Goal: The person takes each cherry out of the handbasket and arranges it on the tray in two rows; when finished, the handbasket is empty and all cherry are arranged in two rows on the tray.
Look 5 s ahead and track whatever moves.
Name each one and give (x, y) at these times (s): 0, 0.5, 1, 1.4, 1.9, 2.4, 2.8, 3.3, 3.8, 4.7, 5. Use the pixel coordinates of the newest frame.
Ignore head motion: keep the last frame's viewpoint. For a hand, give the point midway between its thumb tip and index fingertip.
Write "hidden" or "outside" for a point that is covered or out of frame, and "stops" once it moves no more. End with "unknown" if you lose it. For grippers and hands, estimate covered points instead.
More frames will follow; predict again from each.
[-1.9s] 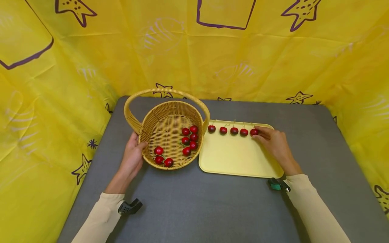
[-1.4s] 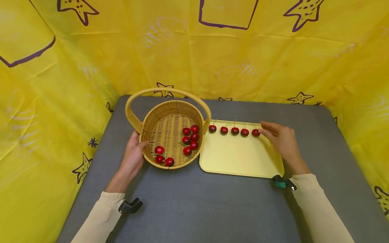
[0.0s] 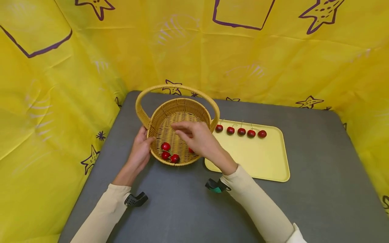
red cherry: (174, 159) (174, 159) (173, 158) (171, 158) (176, 149) (250, 139) (276, 132) (270, 133) stops
right hand: (171, 130) (163, 154) (170, 159) (168, 160) (173, 153) (252, 141) (277, 133) (271, 134) (270, 135) (270, 136) (273, 130)

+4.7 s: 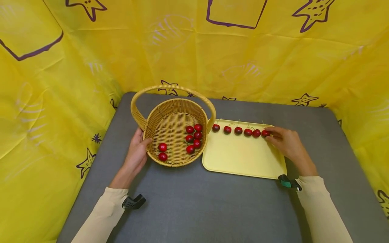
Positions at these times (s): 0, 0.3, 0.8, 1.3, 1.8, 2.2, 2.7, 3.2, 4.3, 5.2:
red cherry: (162, 147) (162, 147) (162, 147) (162, 147) (162, 147) (162, 146) (156, 145) (157, 144) (259, 133) (276, 133)
right hand: (266, 134) (269, 129) (259, 117) (202, 131) (161, 143) (161, 152) (153, 150) (150, 145) (261, 139) (277, 135)

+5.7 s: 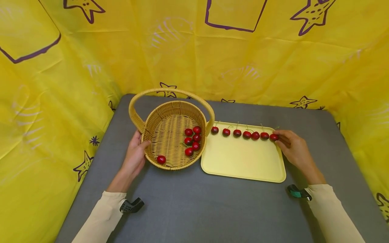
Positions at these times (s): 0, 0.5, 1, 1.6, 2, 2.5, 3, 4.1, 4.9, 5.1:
red cherry: (161, 160) (161, 160) (161, 160) (161, 160) (161, 160) (161, 157) (160, 153) (182, 142) (217, 145) (214, 146)
right hand: (275, 139) (277, 136) (242, 131) (176, 136) (160, 158) (156, 160) (157, 157) (181, 144) (216, 147) (213, 148)

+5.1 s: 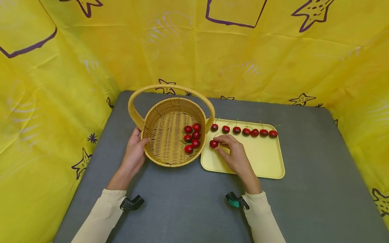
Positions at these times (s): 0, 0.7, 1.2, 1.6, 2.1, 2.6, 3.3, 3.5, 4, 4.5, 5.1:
wicker handbasket: (174, 131) (175, 131) (175, 131) (175, 130) (175, 130) (174, 130) (163, 127) (170, 129) stops
red cherry: (188, 129) (188, 129) (188, 129) (188, 129) (188, 129) (188, 129) (188, 129) (188, 129) (188, 129) (151, 138) (151, 138)
left hand: (144, 130) (144, 129) (144, 129) (144, 129) (144, 129) (144, 129) (138, 134) (141, 134) stops
right hand: (213, 145) (211, 144) (213, 144) (215, 137) (194, 135) (178, 126) (166, 115) (168, 116) (161, 123) (148, 133) (146, 139)

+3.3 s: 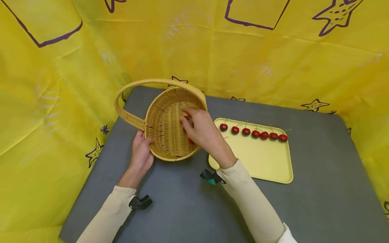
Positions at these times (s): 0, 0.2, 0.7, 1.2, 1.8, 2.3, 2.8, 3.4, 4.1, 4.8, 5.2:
wicker handbasket: (174, 124) (180, 126) (182, 126) stops
red cherry: (198, 127) (198, 127) (198, 127) (161, 133) (161, 134) (161, 133) (172, 131) (238, 138) (235, 144) stops
right hand: (178, 112) (180, 114) (172, 120) (158, 129) (157, 134) (155, 132) (168, 132) (238, 141) (234, 146) (235, 144) (225, 136)

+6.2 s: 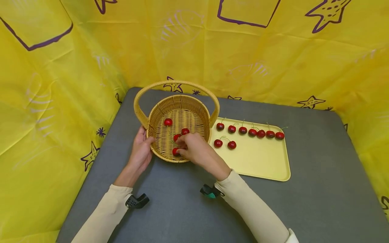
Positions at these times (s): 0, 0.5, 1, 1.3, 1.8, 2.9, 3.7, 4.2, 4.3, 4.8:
red cherry: (176, 151) (176, 152) (172, 149) (175, 144) (224, 136) (244, 147) (243, 147) (244, 147) (244, 147) (248, 146)
right hand: (173, 148) (175, 155) (169, 150) (173, 145) (225, 139) (245, 149) (244, 149) (245, 149) (245, 149) (232, 135)

